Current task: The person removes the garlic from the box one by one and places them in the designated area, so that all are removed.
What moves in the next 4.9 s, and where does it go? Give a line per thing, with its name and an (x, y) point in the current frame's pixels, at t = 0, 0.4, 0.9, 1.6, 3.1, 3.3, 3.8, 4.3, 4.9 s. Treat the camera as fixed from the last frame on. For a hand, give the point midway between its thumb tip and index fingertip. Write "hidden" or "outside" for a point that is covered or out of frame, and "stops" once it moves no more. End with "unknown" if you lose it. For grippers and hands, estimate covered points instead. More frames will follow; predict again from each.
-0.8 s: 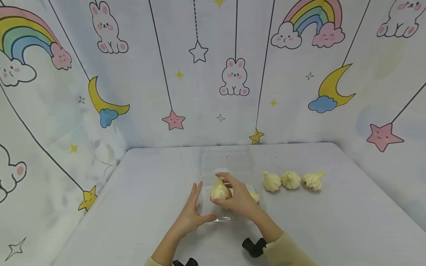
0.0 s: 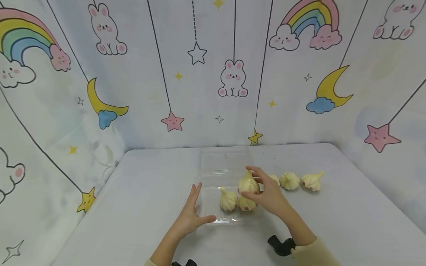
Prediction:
pale yellow garlic bulb: (248, 185) (262, 183) (274, 183) (277, 189) (275, 199) stops
right hand: (245, 182) (259, 180) (272, 179) (276, 186) (274, 193) (273, 192) (274, 187) (269, 184) (256, 187)

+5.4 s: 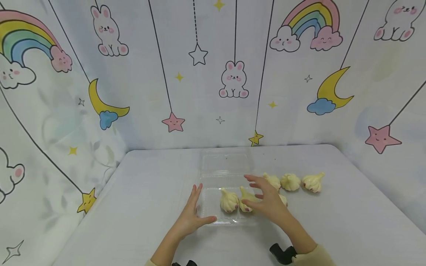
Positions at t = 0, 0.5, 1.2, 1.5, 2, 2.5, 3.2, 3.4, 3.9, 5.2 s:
pale yellow garlic bulb: (229, 201) (229, 201) (229, 201) (229, 200) (225, 200) (222, 200) (221, 200) (222, 200) (225, 196) (250, 194)
right hand: (245, 190) (233, 195) (224, 199) (222, 201) (218, 200) (218, 199) (220, 198) (220, 197) (223, 193) (249, 191)

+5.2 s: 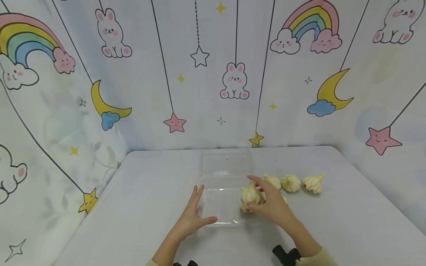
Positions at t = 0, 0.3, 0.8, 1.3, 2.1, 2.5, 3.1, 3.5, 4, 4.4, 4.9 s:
pale yellow garlic bulb: (251, 194) (257, 194) (270, 191) (287, 188) (300, 186) (298, 190) (296, 193) stops
right hand: (250, 192) (255, 192) (269, 189) (286, 184) (301, 183) (299, 188) (297, 192) (296, 193) (297, 191) (298, 187) (291, 185)

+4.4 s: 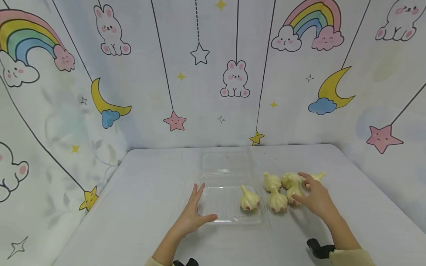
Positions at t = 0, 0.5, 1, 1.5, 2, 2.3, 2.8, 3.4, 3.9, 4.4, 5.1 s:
right hand: (298, 186) (291, 183) (273, 184) (265, 187) (253, 190) (246, 194) (242, 196) (241, 195) (240, 195) (241, 195) (247, 192)

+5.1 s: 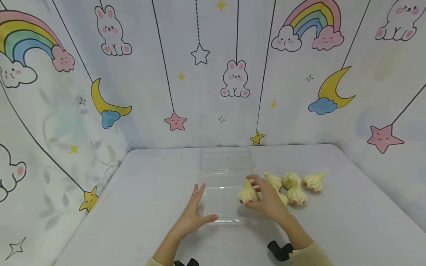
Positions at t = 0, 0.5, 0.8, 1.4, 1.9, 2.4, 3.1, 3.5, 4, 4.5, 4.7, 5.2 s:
pale yellow garlic bulb: (248, 194) (258, 190) (264, 189) (274, 187) (284, 186) (297, 184) (312, 184) (316, 187) (316, 191) stops
right hand: (247, 192) (259, 188) (266, 187) (276, 184) (286, 184) (299, 182) (316, 182) (320, 184) (320, 187) stops

